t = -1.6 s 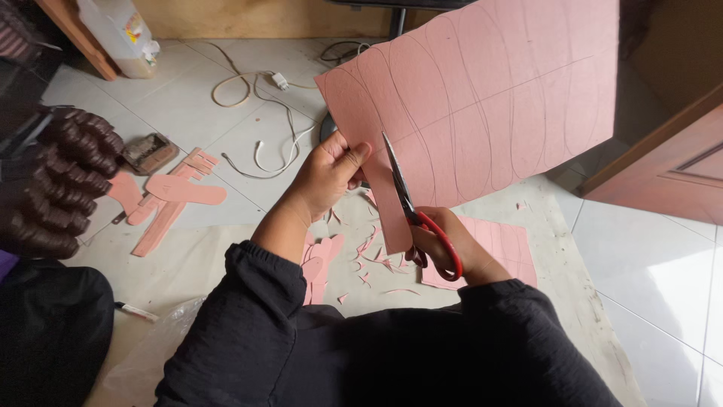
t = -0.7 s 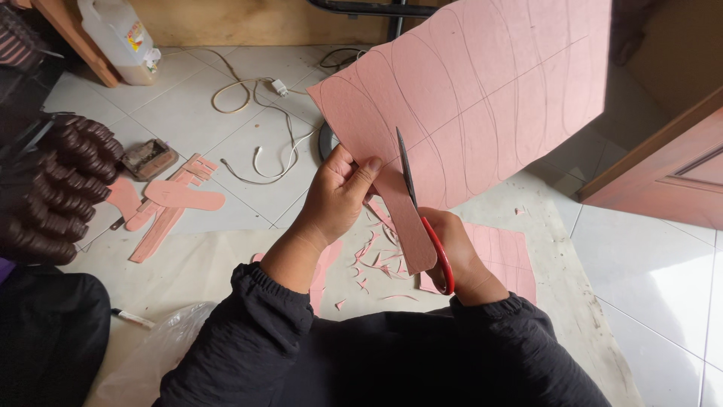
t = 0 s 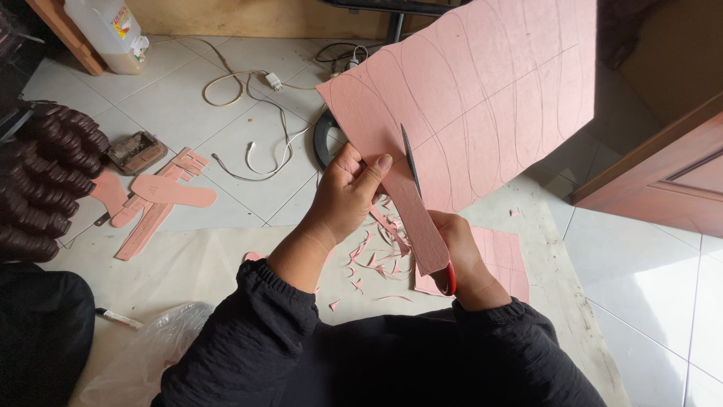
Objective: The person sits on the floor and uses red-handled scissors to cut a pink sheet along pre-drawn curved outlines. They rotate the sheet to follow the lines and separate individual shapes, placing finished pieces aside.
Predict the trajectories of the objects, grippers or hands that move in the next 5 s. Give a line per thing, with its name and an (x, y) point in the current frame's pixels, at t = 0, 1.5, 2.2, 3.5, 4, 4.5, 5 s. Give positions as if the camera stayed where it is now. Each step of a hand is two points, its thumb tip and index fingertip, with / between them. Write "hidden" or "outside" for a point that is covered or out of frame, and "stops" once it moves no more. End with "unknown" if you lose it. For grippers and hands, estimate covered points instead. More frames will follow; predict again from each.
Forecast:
red-handled scissors: (420, 201) (427, 214) (417, 224) (423, 223) stops
large pink sheet with drawn outlines: (469, 111) (520, 118) (497, 155) (507, 168) (505, 172) (518, 171) (509, 197)
left hand: (386, 160)/(389, 151) (395, 177)/(398, 179) (375, 155)/(371, 164) (391, 166)/(386, 167) (392, 170)/(386, 177) (389, 170)/(385, 178) (401, 188)/(403, 182)
right hand: (410, 231)/(407, 233) (415, 229)/(413, 235) (401, 238)/(405, 251) (419, 242)/(416, 251) (419, 245)/(416, 255) (418, 237)/(420, 252) (422, 243)/(423, 256)

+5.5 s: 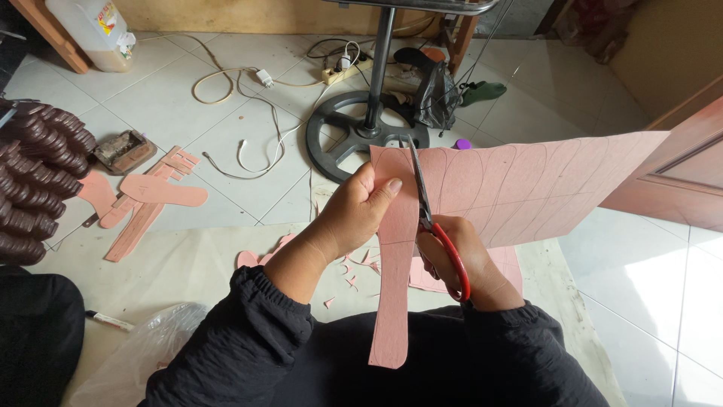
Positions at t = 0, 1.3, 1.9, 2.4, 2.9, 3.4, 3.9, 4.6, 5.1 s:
red-handled scissors: (426, 217) (422, 219) (424, 216) (422, 220) (421, 219) (424, 223) (425, 219) (474, 183) (467, 192)
large pink sheet with drawn outlines: (511, 192) (489, 199) (449, 186) (458, 193) (448, 193) (403, 292) (394, 281) (412, 245) (406, 273)
pink insole-shaped cutout: hidden hidden hidden hidden hidden hidden hidden (362, 213) (378, 129)
left hand: (397, 182)/(401, 180) (399, 192)/(404, 187) (402, 202)/(411, 194) (401, 206)/(411, 197) (398, 206)/(406, 200) (392, 220)/(399, 214) (393, 213)/(401, 206) (389, 185)/(402, 187) (402, 182)/(408, 179)
right hand: (420, 238)/(423, 252) (414, 235)/(414, 251) (417, 239)/(412, 245) (416, 238)/(417, 253) (415, 241)/(420, 254) (420, 243)/(426, 256) (424, 241)/(435, 256) (453, 201)/(446, 199) (433, 202)/(428, 210)

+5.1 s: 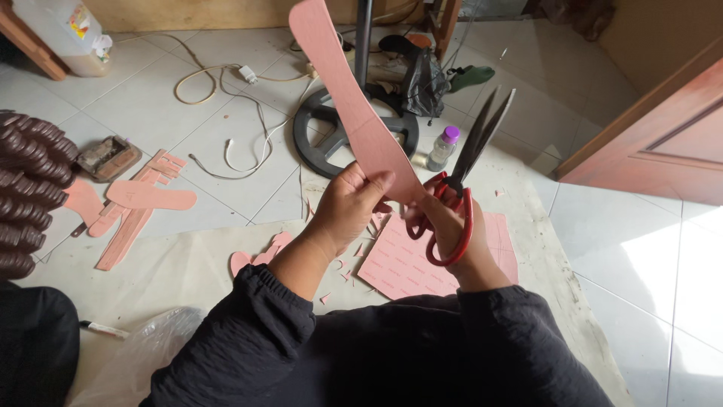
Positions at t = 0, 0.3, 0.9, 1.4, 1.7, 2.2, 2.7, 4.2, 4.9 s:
red-handled scissors: (455, 181) (419, 201) (415, 202) (421, 199) (421, 200) (422, 200) (425, 207) stops
pink insole-shaped cutout: (361, 122) (336, 115) (317, 142) (318, 155) (317, 155) (313, 155) (310, 141) (325, 120) (346, 121)
left hand: (389, 175)/(396, 171) (378, 160)/(382, 154) (380, 159)/(388, 156) (385, 166)/(400, 167) (384, 167)/(397, 164) (383, 167)/(396, 165) (380, 165)/(400, 169) (377, 164)/(387, 159) (387, 172)/(398, 164)
right hand: (422, 193)/(417, 201) (400, 226)/(396, 224) (399, 226)/(400, 229) (403, 221)/(399, 219) (403, 223)/(401, 219) (409, 222)/(410, 226) (415, 229)/(420, 233) (421, 231)/(426, 243) (415, 228)/(421, 243)

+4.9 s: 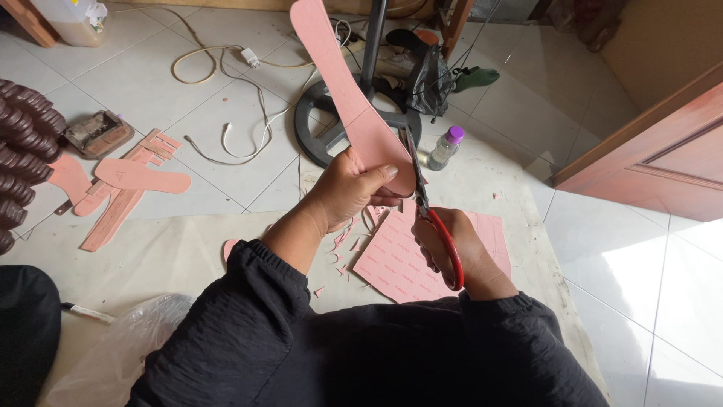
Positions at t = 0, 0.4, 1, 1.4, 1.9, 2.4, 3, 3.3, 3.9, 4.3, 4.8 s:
red-handled scissors: (424, 206) (420, 207) (423, 206) (422, 205) (421, 209) (421, 209) (411, 217) stops
pink insole-shaped cutout: (354, 113) (354, 112) (365, 119) (363, 118) (378, 128) (376, 126) (377, 136) (380, 143) (377, 142) (376, 143) (387, 158)
left hand: (392, 167)/(403, 160) (389, 167)/(399, 158) (394, 180)/(400, 164) (393, 179)/(401, 165) (396, 194)/(402, 190) (396, 192)/(401, 181) (364, 125)/(366, 140) (368, 129)/(373, 142) (365, 131)/(365, 143) (364, 132)/(362, 146) (379, 141)/(374, 158)
right hand: (417, 226)/(420, 242) (415, 225)/(417, 241) (414, 230)/(420, 241) (417, 228)/(423, 241) (412, 230)/(414, 237) (417, 229)/(421, 241) (397, 237)/(399, 240) (392, 243)/(398, 255) (401, 237)/(399, 246) (400, 237)/(398, 247) (403, 239)/(406, 251)

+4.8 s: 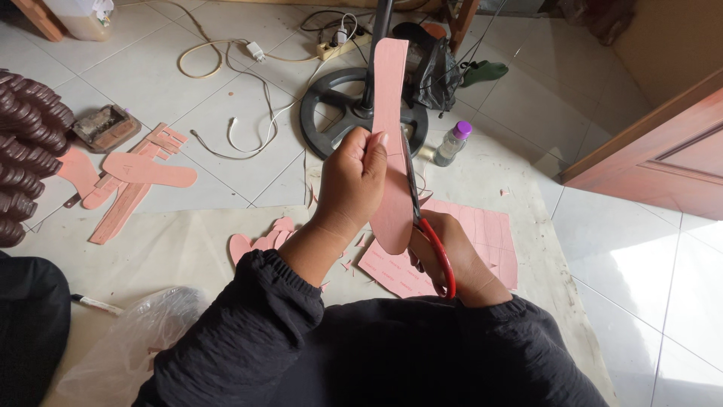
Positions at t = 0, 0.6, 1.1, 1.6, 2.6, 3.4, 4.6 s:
red-handled scissors: (417, 214) (415, 213) (426, 210) (424, 209) (429, 205) (419, 199) (418, 190)
pink insole-shaped cutout: (393, 153) (391, 155) (399, 160) (396, 159) (404, 166) (396, 181) (402, 189)
left hand: (385, 136)/(380, 153) (380, 137)/(377, 154) (390, 145)/(389, 164) (385, 141)/(383, 159) (394, 149)/(390, 169) (381, 144)/(382, 155) (390, 153)/(386, 165)

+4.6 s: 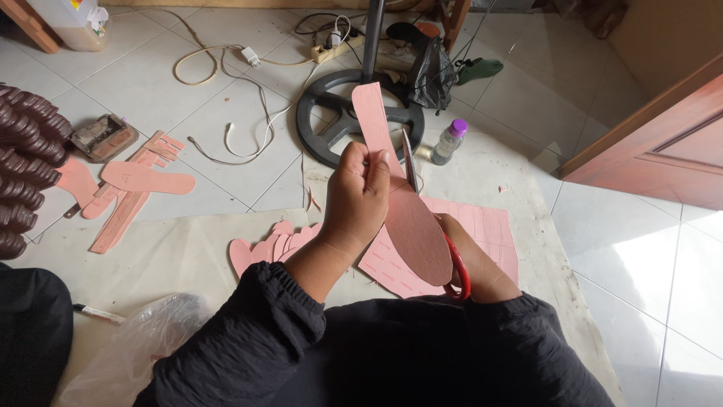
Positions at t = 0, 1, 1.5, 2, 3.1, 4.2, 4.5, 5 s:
red-handled scissors: (416, 190) (407, 184) (411, 185) (407, 182) (401, 191) (405, 192) (401, 189) (409, 189)
pink insole-shaped cutout: (399, 189) (396, 188) (403, 193) (399, 191) (392, 206) (398, 212) (394, 212) (405, 222)
left hand: (386, 154)/(382, 166) (378, 152)/(374, 167) (387, 159)/(385, 174) (384, 157)/(380, 173) (364, 140)/(366, 151) (374, 145)/(375, 158) (372, 146)/(373, 157) (385, 155)/(384, 170)
right hand: (412, 244)/(411, 246) (406, 248)/(412, 262) (414, 234)/(413, 242) (410, 230)/(411, 246) (401, 241)/(398, 240) (403, 231)/(417, 221) (400, 232)/(415, 224) (406, 241)/(416, 216)

